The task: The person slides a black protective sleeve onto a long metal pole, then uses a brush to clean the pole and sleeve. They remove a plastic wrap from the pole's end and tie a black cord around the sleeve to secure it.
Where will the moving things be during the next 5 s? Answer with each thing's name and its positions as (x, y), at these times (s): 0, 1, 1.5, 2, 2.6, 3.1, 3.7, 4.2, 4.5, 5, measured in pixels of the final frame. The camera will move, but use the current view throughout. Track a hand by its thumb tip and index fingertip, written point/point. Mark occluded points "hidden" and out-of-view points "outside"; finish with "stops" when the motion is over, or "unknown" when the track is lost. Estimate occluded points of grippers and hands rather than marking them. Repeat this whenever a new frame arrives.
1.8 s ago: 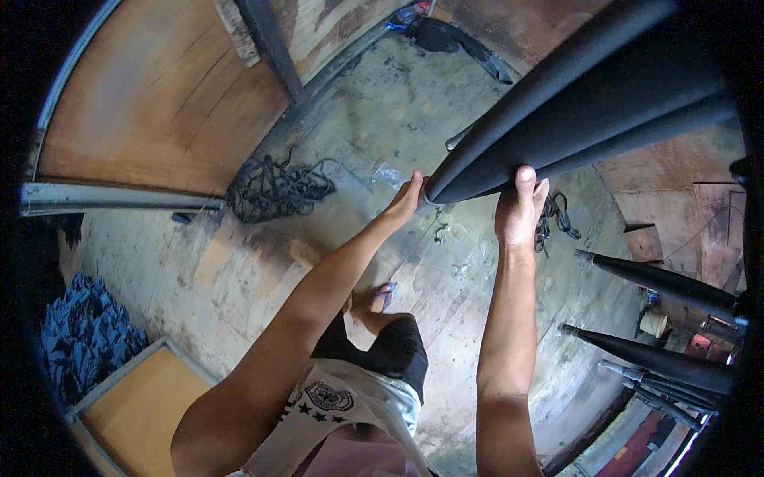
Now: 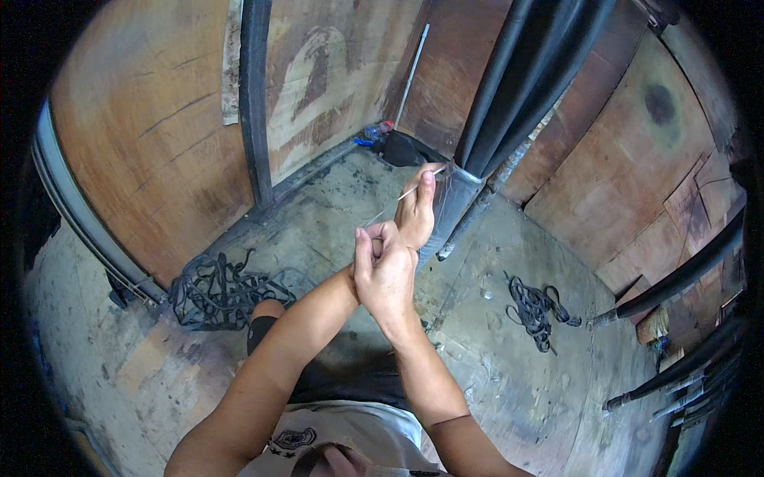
bundle of black rubber tubes: (475, 161) (478, 167) (484, 189) (487, 172) (504, 173) (466, 176) (499, 161) stops
clear plastic sleeve: (451, 203) (456, 202) (459, 232) (462, 219) (491, 207) (459, 202) (476, 201) stops
thin clear plastic strip: (392, 205) (454, 231) (395, 244) (476, 226) (484, 241) (488, 302) (456, 338) (441, 348) (477, 348) (492, 360)
left hand: (429, 166)/(446, 168) (465, 223)/(459, 213) (465, 193)/(478, 213) (436, 236)/(438, 239) (493, 229)/(489, 203) (436, 261)/(428, 243) (440, 353)/(444, 356) (422, 337)/(423, 342) (440, 269)/(426, 246) (504, 186)/(496, 178)
right hand: (359, 234)/(365, 239) (446, 250)/(437, 245) (536, 237)/(522, 224) (484, 224)/(482, 218) (490, 243)/(481, 242) (494, 305)/(488, 303) (477, 338)/(469, 339) (455, 345)/(448, 350) (484, 347)/(495, 345) (504, 367)/(506, 362)

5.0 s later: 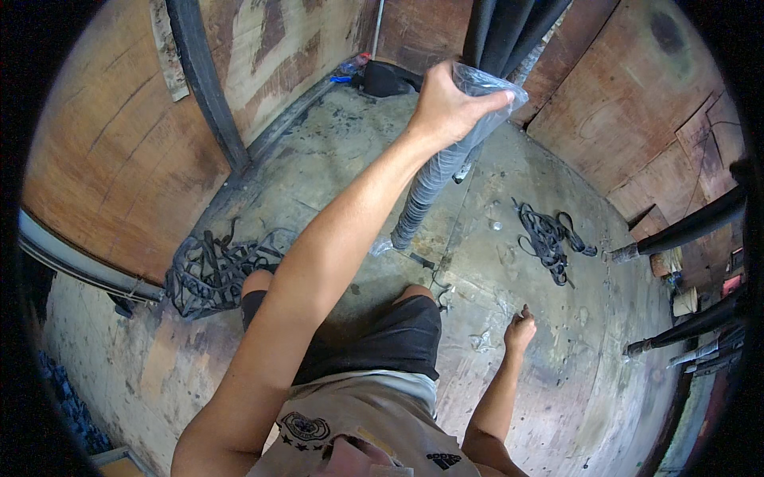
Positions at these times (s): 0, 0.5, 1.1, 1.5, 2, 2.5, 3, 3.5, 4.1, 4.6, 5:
bundle of black rubber tubes: (489, 66) (453, 58) (440, 55) (441, 50) (443, 48) (475, 66) (502, 76) (502, 71) (528, 89) (451, 44) (489, 61)
clear plastic sleeve: (472, 119) (431, 127) (413, 138) (413, 134) (416, 130) (452, 139) (452, 139) (452, 139) (485, 151) (412, 106) (459, 128)
thin clear plastic strip: (507, 304) (484, 291) (392, 222) (393, 220) (381, 240) (381, 240) (387, 240) (420, 237) (373, 269) (430, 294) (354, 300)
left hand: (507, 100)/(494, 90) (472, 98)/(462, 101) (458, 104)/(448, 108) (458, 100)/(445, 108) (457, 98)/(448, 101) (416, 208)/(414, 179) (383, 214)/(385, 214) (411, 217)/(422, 220) (461, 222)/(456, 194) (395, 174)/(395, 157) (406, 209)/(403, 194)
right hand: (521, 313)/(523, 306) (503, 297)/(501, 286) (393, 224)/(397, 220) (396, 224)/(400, 228) (383, 241)/(388, 242) (372, 246)/(376, 251) (402, 260)/(396, 261) (420, 233)/(419, 235) (384, 247)/(371, 253) (442, 288)/(437, 289) (324, 297)/(323, 299)

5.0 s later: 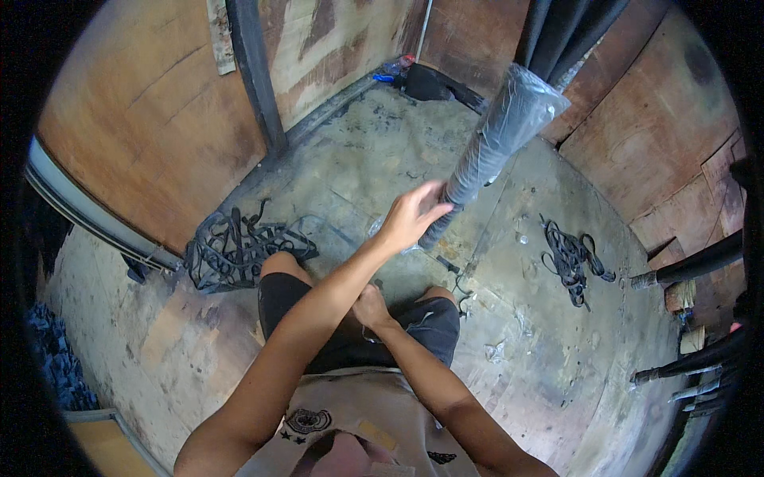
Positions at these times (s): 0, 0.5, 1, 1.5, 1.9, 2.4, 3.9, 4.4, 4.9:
bundle of black rubber tubes: (537, 74) (542, 83) (513, 65) (544, 84) (542, 86) (512, 72) (530, 82) stops
clear plastic sleeve: (511, 122) (511, 122) (511, 122) (511, 122) (523, 138) (481, 127) (353, 284) (424, 187) (424, 187)
thin clear plastic strip: (380, 292) (390, 283) (422, 304) (399, 287) (407, 249) (454, 253) (478, 331) (471, 310) (477, 291)
left hand: (448, 205)/(446, 191) (420, 233)/(422, 240) (415, 237)/(418, 241) (416, 241)/(425, 246) (518, 185)/(509, 177) (485, 180)/(473, 173) (373, 277)/(368, 270) (441, 273)/(439, 268) (443, 280)/(459, 286)
right hand: (350, 286)/(349, 287) (382, 284)/(378, 295) (425, 255)/(433, 236) (409, 276)/(404, 281) (403, 249)/(392, 253) (453, 252)/(447, 250) (488, 330)/(480, 338) (475, 310)/(469, 308) (491, 296)/(484, 283)

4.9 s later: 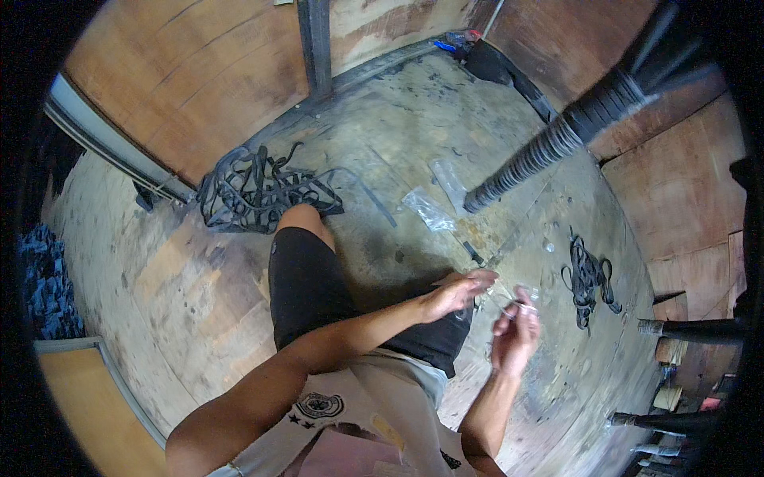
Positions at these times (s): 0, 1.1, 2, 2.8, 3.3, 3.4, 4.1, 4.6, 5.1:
bundle of black rubber tubes: (615, 98) (615, 98) (615, 98) (615, 98) (615, 98) (615, 98) (613, 115) (611, 110) (615, 115)
thin clear plastic strip: (511, 298) (485, 293) (491, 320) (538, 305) (529, 303) (542, 298) (540, 303) (549, 258) hidden
black rubber strip: (590, 116) (590, 116) (590, 116) (590, 116) (590, 116) (590, 116) (590, 116) (590, 116) (577, 142)
left hand: (478, 276)/(491, 286) (472, 284)/(479, 273) (481, 277)/(498, 233) (518, 350)/(545, 300) (529, 235)/(523, 206) (552, 205)/(540, 168) (554, 203)/(548, 169) (584, 154)/(566, 163) (583, 155)/(580, 161)
right hand: (524, 308)/(519, 291) (479, 300)/(478, 285) (464, 367)/(492, 277) (518, 325)/(523, 286) (523, 306)/(530, 298) (538, 300)/(543, 296) (535, 306)/(538, 302) (552, 256)/(543, 259) (594, 153)/(583, 134)

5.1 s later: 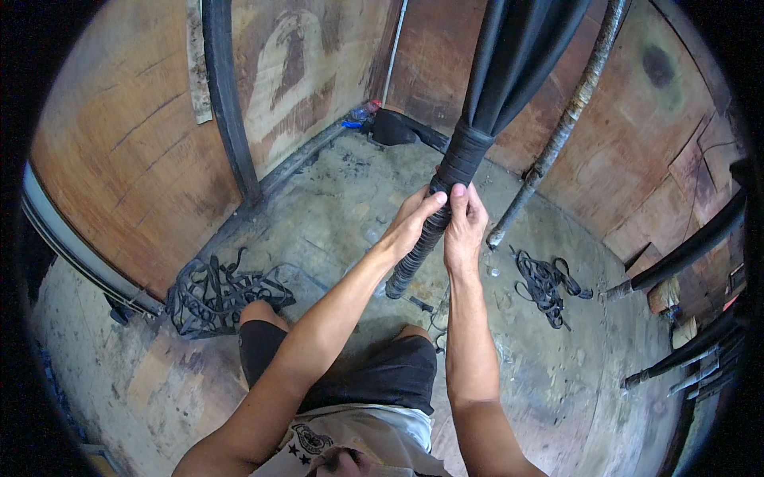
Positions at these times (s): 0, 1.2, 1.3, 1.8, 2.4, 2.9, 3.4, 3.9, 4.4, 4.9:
bundle of black rubber tubes: (473, 140) (472, 146) (477, 152) (468, 148) (480, 144) (462, 138) (473, 140) (475, 146) (453, 132) (474, 150)
black rubber strip: (455, 176) (416, 194) (412, 210) (395, 215) (408, 183) (434, 199) (395, 236) (379, 174) (426, 195) (438, 234)
left hand: (444, 189)/(454, 192) (452, 217)/(436, 190) (455, 223)/(439, 198) (453, 218)/(438, 200) (432, 188)/(442, 214) (430, 176)/(439, 189) (421, 192)/(442, 195) (424, 179)/(439, 198) (438, 195)/(441, 201) (414, 199)/(435, 198)
right hand: (454, 182)/(447, 170) (461, 218)/(467, 190) (469, 222)/(477, 197) (466, 212)/(468, 210) (452, 209)/(459, 193) (451, 202)/(452, 172) (416, 255)/(424, 265) (485, 219)/(486, 196) (453, 206)/(456, 187) (461, 238)/(466, 246)

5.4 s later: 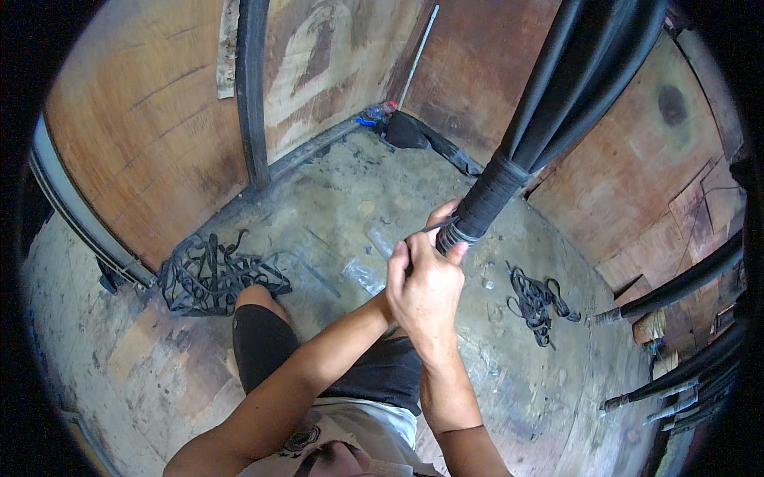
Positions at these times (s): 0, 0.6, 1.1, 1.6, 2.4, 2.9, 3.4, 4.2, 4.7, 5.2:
bundle of black rubber tubes: (509, 171) (488, 164) (499, 165) (488, 155) (513, 168) (517, 182) (513, 175) (524, 175) (515, 187) (515, 187)
black rubber strip: (432, 229) (388, 220) (484, 255) (362, 253) (489, 240) (462, 219) (436, 218) (483, 260) (450, 227) (494, 213)
left hand: (467, 230)/(456, 203) (455, 214)/(461, 240) (424, 249)/(452, 244) (429, 181)/(445, 190) (413, 216)/(414, 212) (480, 229)/(490, 200) (454, 194)/(469, 204) (521, 193)/(507, 187) (471, 199)/(486, 202) (473, 170)/(482, 179)
right hand: (404, 248)/(411, 251) (459, 224)/(451, 218) (488, 258)/(476, 269) (385, 256)/(393, 269) (493, 232)/(498, 230) (423, 250)/(428, 247) (499, 219)/(506, 197) (486, 268)/(491, 261) (531, 251)/(530, 234) (494, 229)/(497, 224)

